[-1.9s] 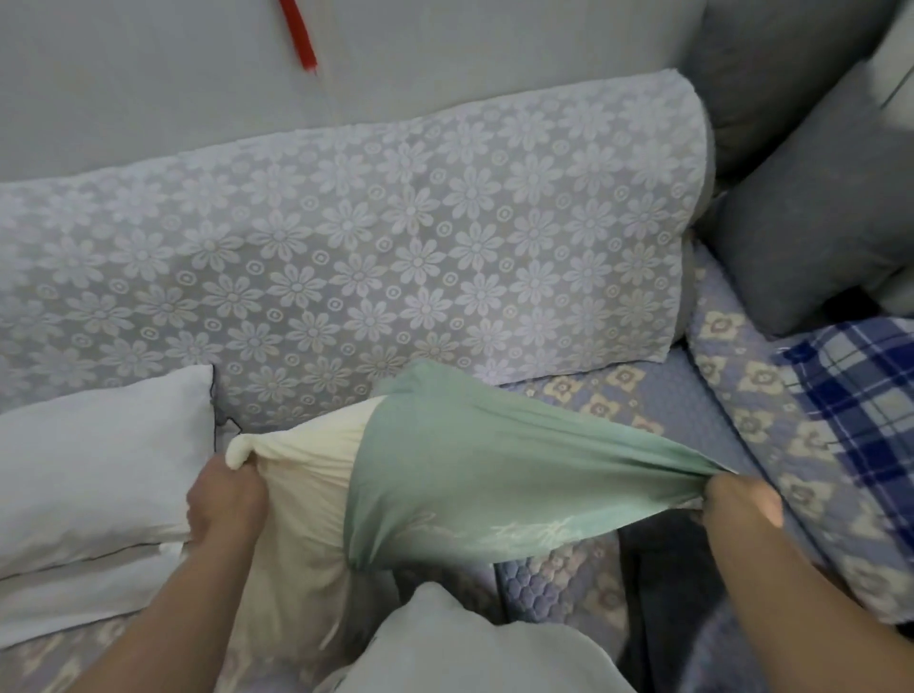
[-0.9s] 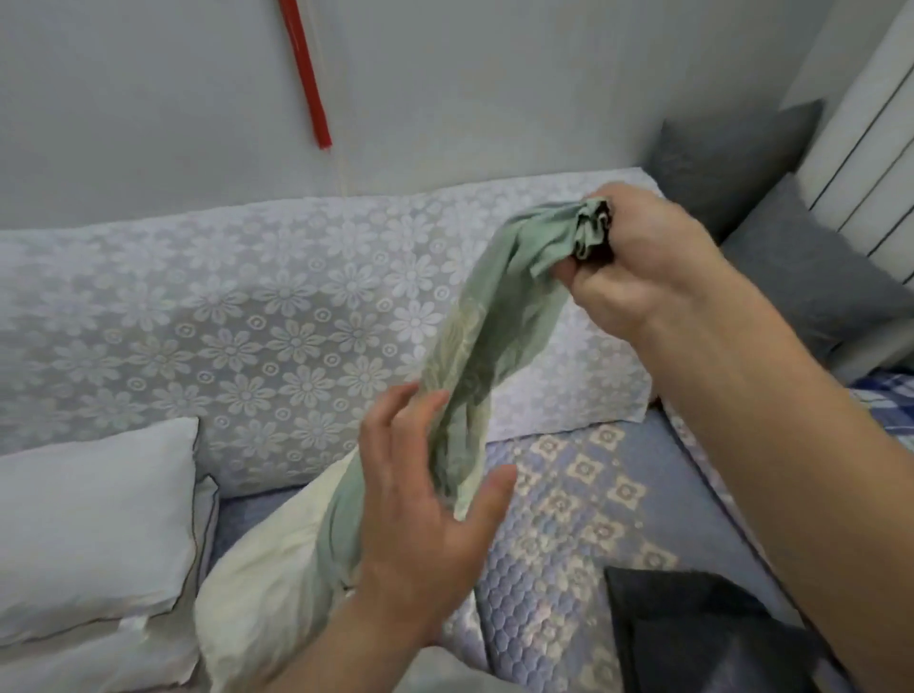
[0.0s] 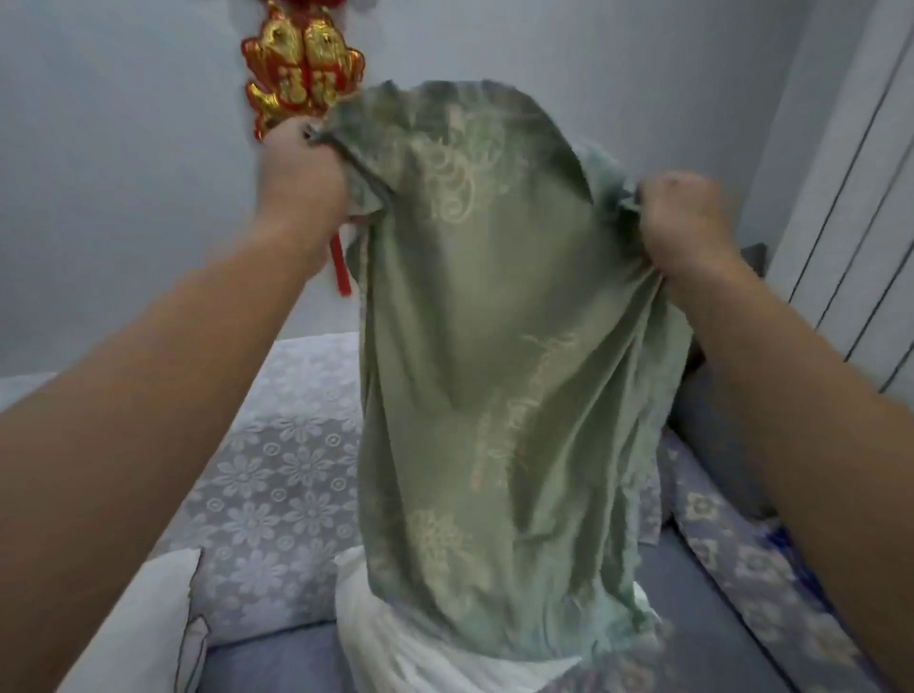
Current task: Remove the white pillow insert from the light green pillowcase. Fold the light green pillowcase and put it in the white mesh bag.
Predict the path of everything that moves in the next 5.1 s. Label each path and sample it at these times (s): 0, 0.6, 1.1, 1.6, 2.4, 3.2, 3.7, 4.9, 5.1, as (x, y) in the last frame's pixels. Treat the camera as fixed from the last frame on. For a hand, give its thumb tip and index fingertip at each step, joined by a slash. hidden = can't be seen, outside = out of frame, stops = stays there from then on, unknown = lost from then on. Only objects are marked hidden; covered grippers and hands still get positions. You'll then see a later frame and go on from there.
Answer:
light green pillowcase: (500, 386) (622, 430) outside outside outside stops
cream-white pillow insert: (428, 650) (428, 650) (428, 650) (428, 650) (514, 587) (301, 652) stops
left hand: (345, 148)/(366, 149) (766, 178)/(780, 178) (625, 539)/(623, 537) (510, 666)/(510, 667) (446, 620)/(442, 590) outside outside outside outside
right hand: (651, 187)/(631, 203) (749, 240)/(718, 238) outside outside (540, 607)/(540, 595) (311, 653)/(326, 620) outside outside outside

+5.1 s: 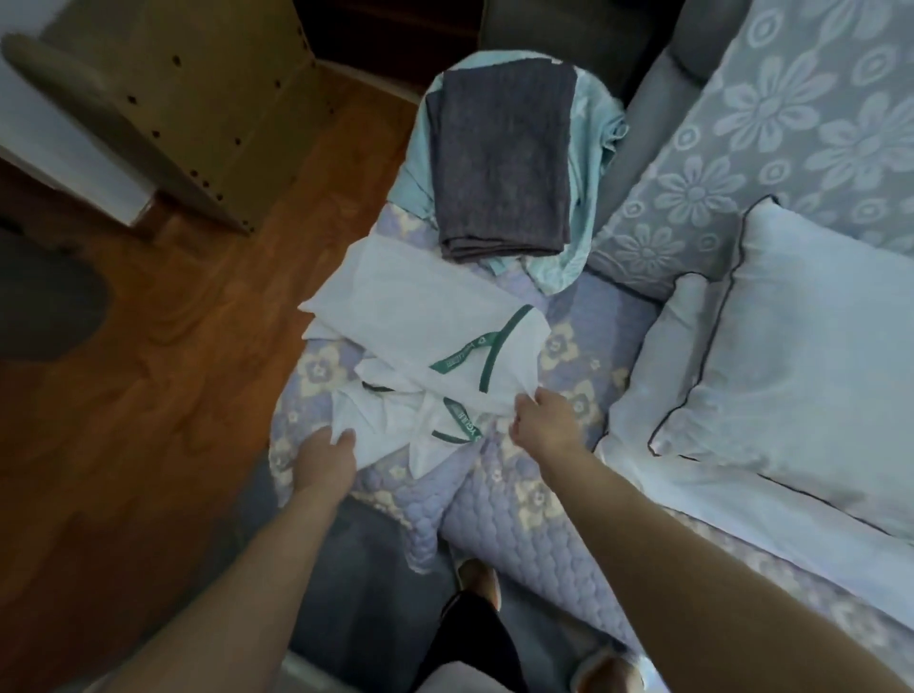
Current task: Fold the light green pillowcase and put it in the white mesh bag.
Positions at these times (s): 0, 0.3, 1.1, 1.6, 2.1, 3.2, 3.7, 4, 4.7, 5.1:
white mesh bag with green zipper: (436, 323) (631, 434) hidden hidden hidden hidden outside hidden hidden hidden
white mesh bag with green zipper: (400, 424) (522, 520) hidden hidden hidden hidden hidden hidden hidden hidden
left hand: (349, 429)/(336, 430) (464, 485)/(486, 465) unknown
right hand: (519, 398)/(516, 414) (869, 520)/(843, 492) unknown

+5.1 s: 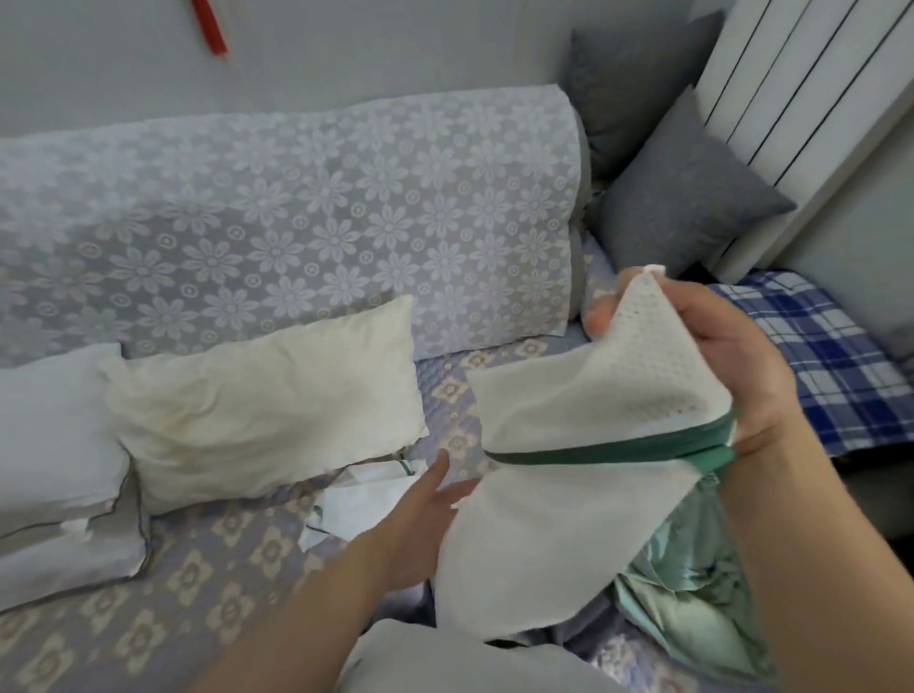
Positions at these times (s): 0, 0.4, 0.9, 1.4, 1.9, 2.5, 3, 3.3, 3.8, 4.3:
light green pillowcase: (685, 586) (685, 586) (685, 586) (685, 586) (685, 586) (685, 586) (685, 586) (685, 586) (685, 586) (696, 436)
white mesh bag with green zipper: (586, 464) (555, 451) (417, 521) (406, 537) (420, 543) (392, 480) (355, 494) (311, 425) (338, 427) (338, 427)
left hand: (444, 448)/(489, 481) (416, 433)/(448, 437) (440, 487)/(444, 442) (412, 467)/(429, 475) (411, 442)/(384, 487) (288, 425)/(303, 449) (204, 440)/(210, 442) (174, 352)/(153, 345) (396, 503)/(401, 508) (450, 513)/(459, 518)
right hand: (637, 282)/(620, 316) (688, 329)/(673, 350) (466, 448)/(459, 447) (419, 483)/(421, 467) (434, 476)/(432, 477) (563, 509)/(535, 494) (482, 452)/(459, 441) (409, 347)/(424, 324) (576, 551)/(569, 548) (627, 567)/(624, 569)

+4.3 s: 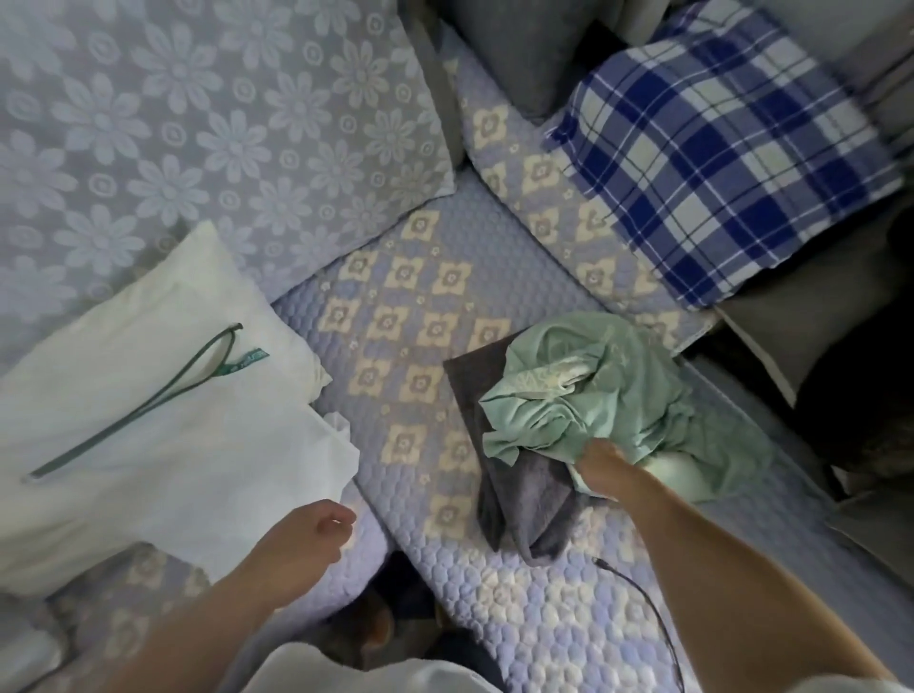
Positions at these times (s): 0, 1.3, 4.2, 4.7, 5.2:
light green pillowcase: (614, 407) hidden hidden outside hidden

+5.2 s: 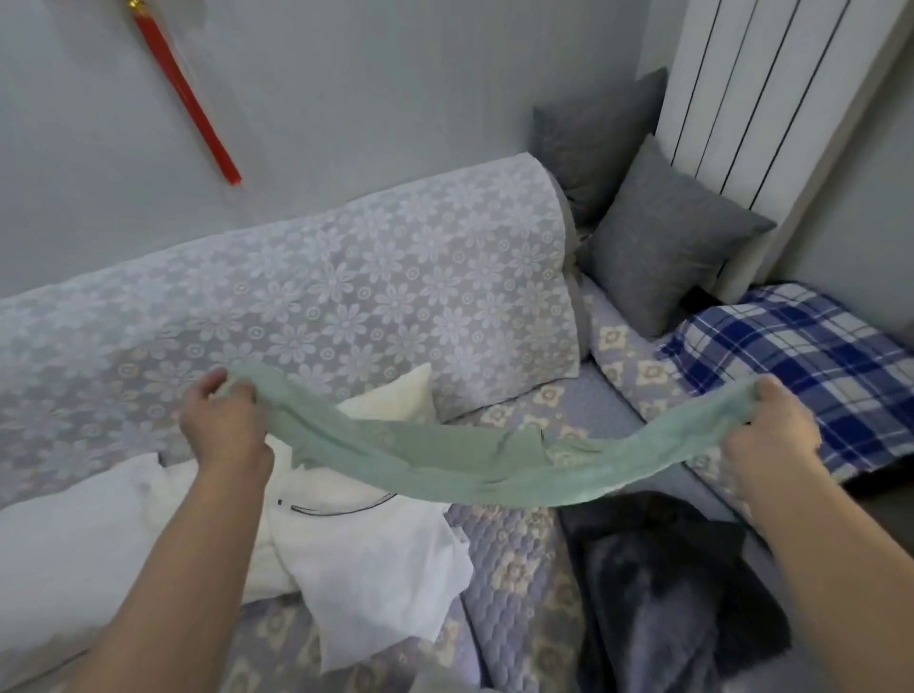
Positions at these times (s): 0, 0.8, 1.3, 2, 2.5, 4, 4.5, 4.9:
light green pillowcase: (478, 464) (539, 593) (543, 598) (502, 511) (458, 508) (581, 651) (643, 222) (590, 438)
left hand: (248, 383)/(230, 367) (514, 475)/(507, 487) (498, 488)/(510, 480) (483, 397)/(487, 401) (403, 369)/(407, 373) (461, 600)/(468, 593) (423, 96)/(434, 65) (462, 356)/(463, 347)
right hand: (727, 399)/(728, 402) (508, 457)/(504, 460) (523, 481)/(483, 479) (595, 527)/(593, 520) (585, 515)/(578, 510) (730, 676)/(711, 670) outside (749, 408)/(729, 410)

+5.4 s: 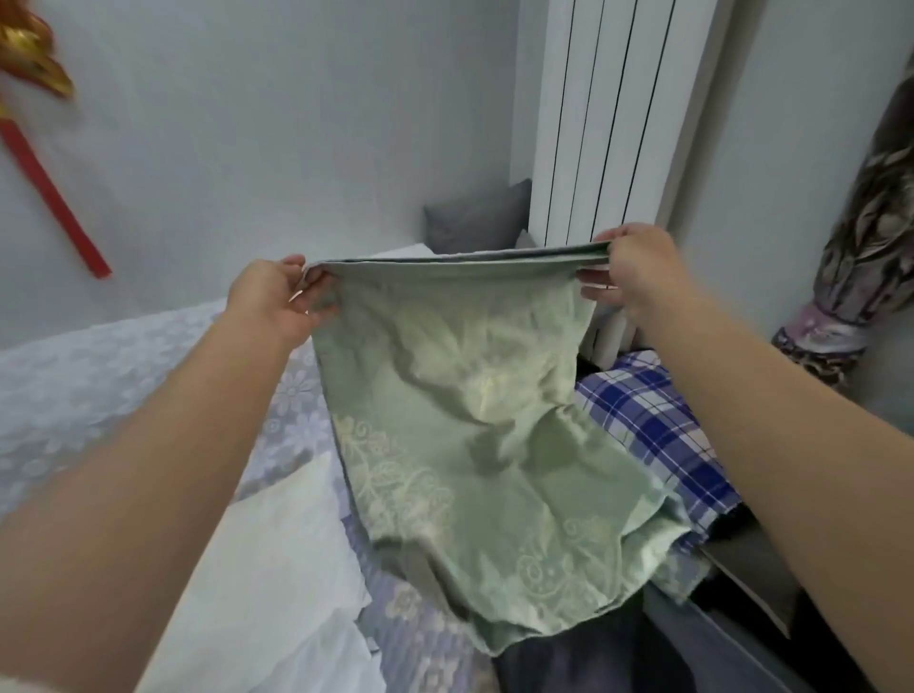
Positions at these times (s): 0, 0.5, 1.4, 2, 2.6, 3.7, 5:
light green pillowcase: (486, 436) (452, 356) (475, 638) (480, 646) (473, 660) (476, 641) (478, 644)
left hand: (303, 282)/(308, 258) (288, 294)/(301, 281) outside (491, 647)/(484, 664) (499, 673)/(498, 686) (442, 633)/(441, 620) (393, 626)/(394, 614)
right hand: (623, 252)/(596, 243) (607, 267)/(583, 254) (585, 654)/(572, 653) (513, 582)/(510, 583) (511, 545)/(504, 548) (500, 622)/(500, 628) (528, 564)/(518, 557)

